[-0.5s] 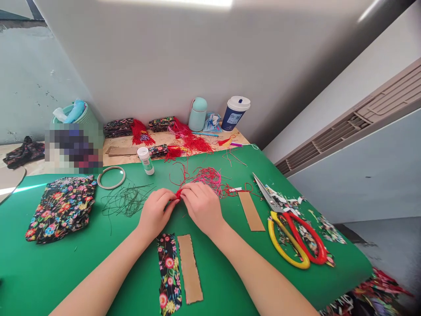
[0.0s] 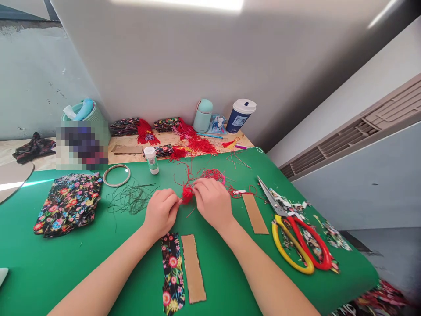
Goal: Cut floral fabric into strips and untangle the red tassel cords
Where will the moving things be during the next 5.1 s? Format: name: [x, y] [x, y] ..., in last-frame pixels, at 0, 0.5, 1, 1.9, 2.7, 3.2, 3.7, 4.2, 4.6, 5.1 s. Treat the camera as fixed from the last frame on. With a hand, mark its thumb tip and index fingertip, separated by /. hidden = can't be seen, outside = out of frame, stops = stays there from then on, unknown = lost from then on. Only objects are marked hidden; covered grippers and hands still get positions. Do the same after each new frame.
left hand: [179, 199]/[180, 207] [179, 200]/[182, 206] [175, 194]/[180, 194] [183, 198]/[182, 190] [180, 195]/[185, 193] [184, 197]/[185, 194] [180, 196]/[184, 196] [180, 196]/[184, 196] stops
right hand: [195, 188]/[193, 190] [210, 178]/[208, 181] [195, 189]/[191, 184] [189, 191]/[190, 193] [186, 194]/[185, 195] stops

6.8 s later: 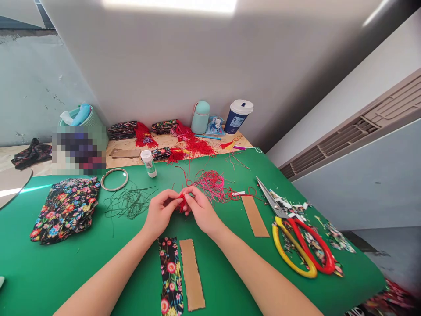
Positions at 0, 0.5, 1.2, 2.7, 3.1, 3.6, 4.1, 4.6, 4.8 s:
red tassel with tangled cords: [184, 203] [182, 204] [181, 209] [181, 205] [181, 207] [180, 209] [180, 210] [177, 207] [175, 201]
left hand: [183, 199]/[182, 202] [183, 198]/[182, 202] [183, 202]/[181, 204] [181, 198]/[182, 200] [183, 200]/[183, 201] [184, 201]/[182, 202] [185, 201]/[183, 204] [181, 197]/[178, 200] [177, 194]/[174, 197]

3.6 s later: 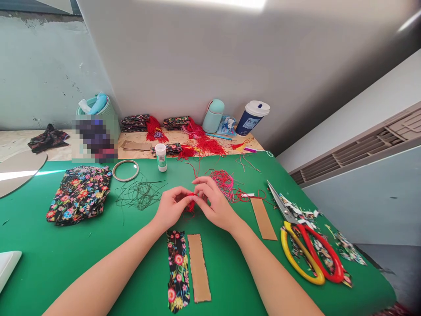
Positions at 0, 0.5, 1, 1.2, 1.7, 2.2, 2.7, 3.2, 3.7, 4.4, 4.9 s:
red tassel with tangled cords: [191, 204] [191, 205] [189, 202] [187, 196] [189, 195] [191, 197] [191, 204] [190, 205] [188, 198] [188, 197] [190, 203]
left hand: [196, 197]/[193, 198] [197, 197]/[194, 200] [193, 192]/[189, 195] [190, 189]/[186, 192] [191, 192]/[188, 196] [192, 193]/[190, 196] [196, 196]/[192, 197] [194, 200]/[192, 203] [187, 191]/[187, 196] [191, 191]/[189, 197] [195, 194]/[192, 197]
right hand: [194, 195]/[194, 197] [195, 196]/[194, 198] [194, 196]/[191, 196] [195, 194]/[191, 187] [193, 191]/[192, 191] [195, 190]/[193, 190] [194, 191]/[193, 193] [193, 194]/[193, 195] [191, 189]/[187, 187] [192, 188]/[189, 188] [193, 188]/[190, 190]

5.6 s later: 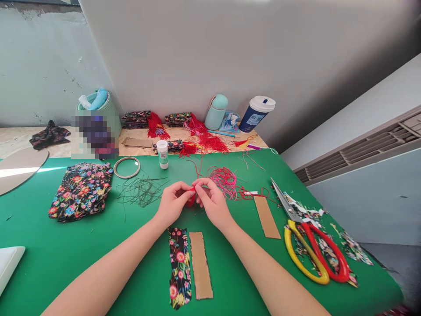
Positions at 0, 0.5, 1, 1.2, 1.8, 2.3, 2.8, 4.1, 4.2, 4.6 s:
left hand: [196, 190]/[193, 194] [195, 190]/[192, 194] [194, 190]/[192, 194] [194, 192]/[192, 196] [191, 189]/[193, 195] [191, 189]/[194, 194] [193, 188]/[193, 195] [195, 188]/[198, 187] [195, 187]/[200, 189] [197, 188]/[196, 186]

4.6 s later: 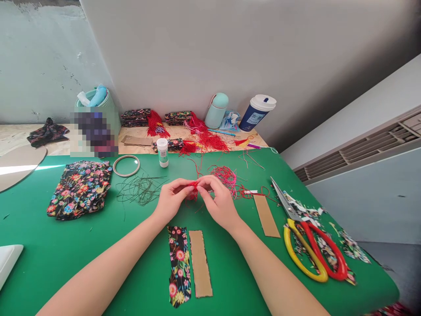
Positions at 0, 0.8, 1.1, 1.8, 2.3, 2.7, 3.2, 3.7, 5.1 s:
left hand: [197, 187]/[196, 185] [194, 189]/[195, 190] [192, 188]/[192, 189] [194, 193]/[194, 193] [196, 191]/[195, 193] [193, 184]/[189, 185] [191, 182]/[187, 181] [193, 184]/[190, 183] [197, 188]/[195, 190]
right hand: [200, 186]/[198, 189] [203, 185]/[201, 186] [202, 187]/[197, 187] [205, 184]/[202, 189] [211, 181]/[209, 187] [207, 180]/[207, 185] [241, 164]/[242, 167] [233, 168]/[235, 169] [205, 185]/[202, 188]

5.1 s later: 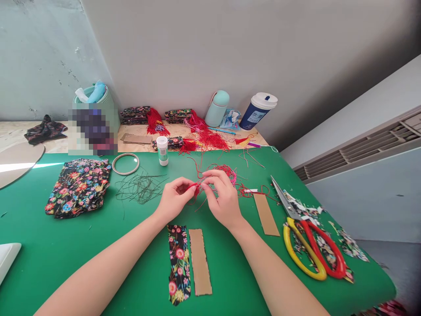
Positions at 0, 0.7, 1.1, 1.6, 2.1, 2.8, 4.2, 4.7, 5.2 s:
right hand: [205, 183]/[203, 186] [237, 166]/[235, 167] [232, 170]/[228, 171] [198, 188]/[197, 190] [221, 174]/[218, 178] [202, 186]/[197, 182] [226, 174]/[223, 171] [202, 187]/[198, 190] [199, 187]/[201, 190]

